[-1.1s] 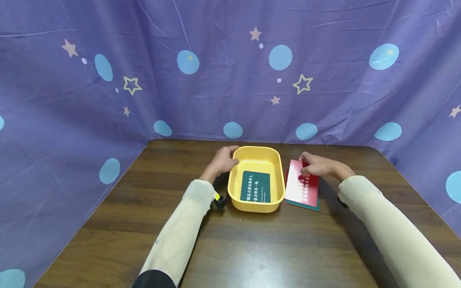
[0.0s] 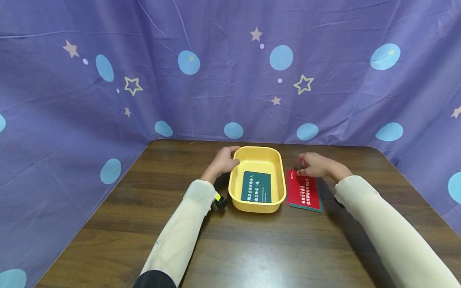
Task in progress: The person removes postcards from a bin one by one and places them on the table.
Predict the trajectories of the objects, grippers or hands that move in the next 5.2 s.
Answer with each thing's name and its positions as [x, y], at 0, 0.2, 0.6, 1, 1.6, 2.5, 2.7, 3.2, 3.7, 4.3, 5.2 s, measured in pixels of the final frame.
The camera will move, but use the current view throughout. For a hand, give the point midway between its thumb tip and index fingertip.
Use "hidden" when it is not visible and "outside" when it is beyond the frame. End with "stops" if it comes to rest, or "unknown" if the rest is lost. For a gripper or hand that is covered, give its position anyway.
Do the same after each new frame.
teal postcard with two long lines of text: [256, 187] [256, 187] [256, 187] [256, 187] [256, 187] [256, 184] [257, 182] [261, 173] [271, 161] [299, 153] [304, 180]
right hand: [292, 169] [287, 156] [272, 149] [256, 157] [248, 179] [248, 178] [249, 173] [259, 155] [272, 140] [301, 133] [297, 166]

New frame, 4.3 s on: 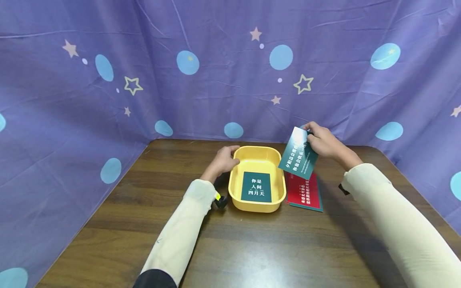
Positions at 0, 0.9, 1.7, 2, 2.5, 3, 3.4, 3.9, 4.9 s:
teal postcard with two long lines of text: [299, 153] [303, 179] [303, 188] [303, 189] [292, 192] stops
right hand: [301, 133] [296, 165] [292, 174] [293, 175] [287, 162] [271, 150] [257, 155] [249, 171] [248, 181]

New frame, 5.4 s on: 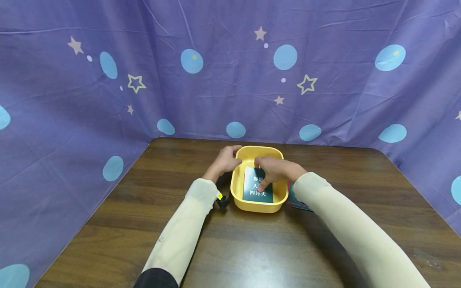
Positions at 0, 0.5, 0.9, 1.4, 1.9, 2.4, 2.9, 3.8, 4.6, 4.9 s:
teal postcard reading 你是人间四月天: [258, 185] [258, 181] [261, 169] [276, 158] [295, 161] [304, 169] [302, 184] [296, 194] stops
right hand: [251, 179] [253, 165] [260, 151] [278, 139] [295, 143] [305, 151] [296, 168] [290, 165] [260, 159] [252, 165]

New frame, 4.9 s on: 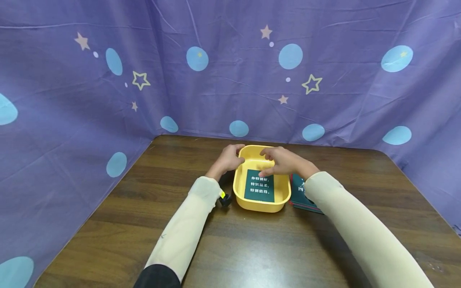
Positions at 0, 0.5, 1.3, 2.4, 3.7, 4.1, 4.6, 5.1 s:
teal postcard with three lines starting 你特别好: [259, 186] [259, 186] [260, 186] [266, 164] [309, 161] [313, 174] [311, 185] [310, 190]
right hand: [255, 165] [252, 177] [252, 181] [259, 149] [308, 146] [309, 160] [302, 172] [299, 177]

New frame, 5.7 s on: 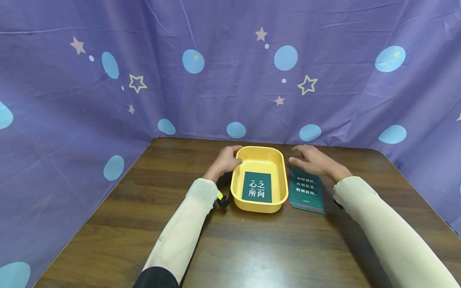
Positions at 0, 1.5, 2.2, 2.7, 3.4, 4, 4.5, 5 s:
teal postcard reading 心之所向: [256, 187] [256, 187] [255, 187] [256, 186] [252, 175] [272, 155] [293, 157] [304, 168]
right hand: [285, 155] [250, 174] [250, 181] [250, 182] [250, 157] [275, 136] [295, 139] [305, 150]

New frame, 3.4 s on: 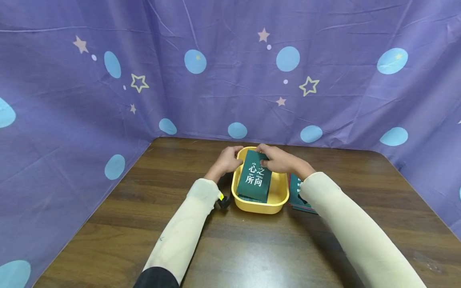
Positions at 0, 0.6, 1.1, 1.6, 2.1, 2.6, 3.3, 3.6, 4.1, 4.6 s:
teal postcard reading 心之所向: [255, 175] [276, 155] [297, 158] [308, 169] [305, 183] [306, 189] [301, 193] stops
right hand: [252, 158] [277, 137] [297, 140] [306, 151] [299, 168] [297, 175] [286, 160] [267, 155] [252, 175] [254, 181]

